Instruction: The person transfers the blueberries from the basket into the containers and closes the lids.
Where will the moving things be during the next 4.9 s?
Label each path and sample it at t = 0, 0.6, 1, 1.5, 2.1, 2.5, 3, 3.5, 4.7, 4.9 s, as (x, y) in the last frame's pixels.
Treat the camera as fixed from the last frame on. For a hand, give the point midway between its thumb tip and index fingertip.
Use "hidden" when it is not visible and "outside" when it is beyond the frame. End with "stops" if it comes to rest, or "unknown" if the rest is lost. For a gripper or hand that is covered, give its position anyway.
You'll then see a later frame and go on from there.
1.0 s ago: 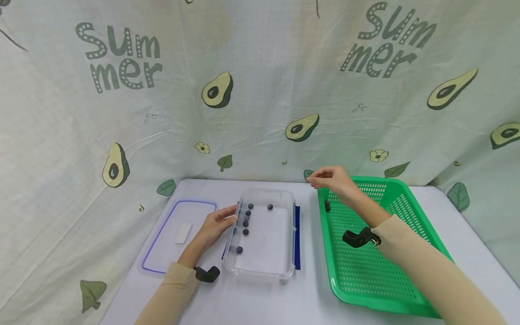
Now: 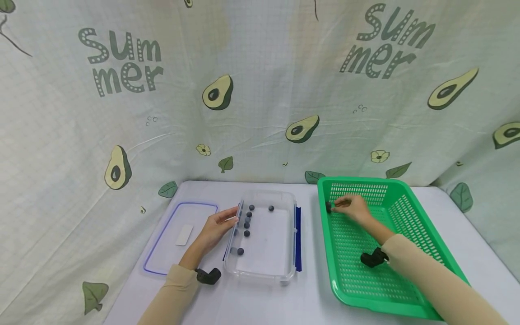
blueberry: (329, 210) (329, 210) (329, 209) (335, 201) (336, 190) (324, 185) (297, 187) (272, 189) (263, 210) (263, 212)
right hand: (337, 209) (333, 212) (333, 212) (340, 204) (340, 193) (329, 187) (301, 189) (276, 193) (265, 215) (266, 216)

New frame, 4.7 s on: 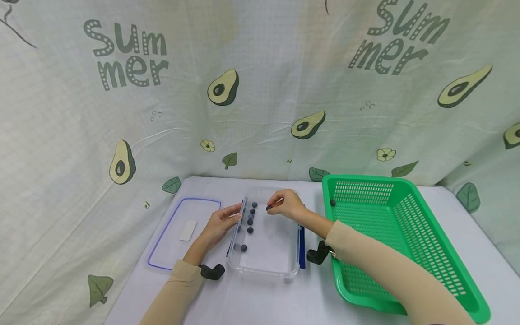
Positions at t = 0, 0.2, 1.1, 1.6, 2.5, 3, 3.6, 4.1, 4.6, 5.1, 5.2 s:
blueberry: (269, 208) (269, 210) (273, 219) stops
right hand: (270, 212) (270, 213) (273, 207) (280, 199) (312, 183) (336, 187) (342, 196) (340, 202) (339, 203) stops

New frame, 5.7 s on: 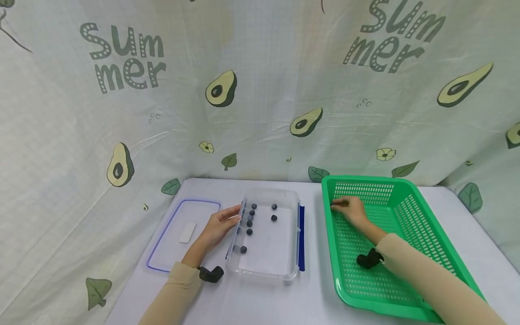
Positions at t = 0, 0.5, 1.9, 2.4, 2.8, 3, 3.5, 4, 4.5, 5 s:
blueberry: (332, 207) (336, 199) (336, 185) (328, 186) (315, 188) (305, 189) (283, 198) (274, 211) (273, 218) (271, 223)
right hand: (336, 207) (340, 201) (341, 186) (333, 186) (319, 189) (308, 191) (285, 201) (276, 213) (275, 221) (273, 226)

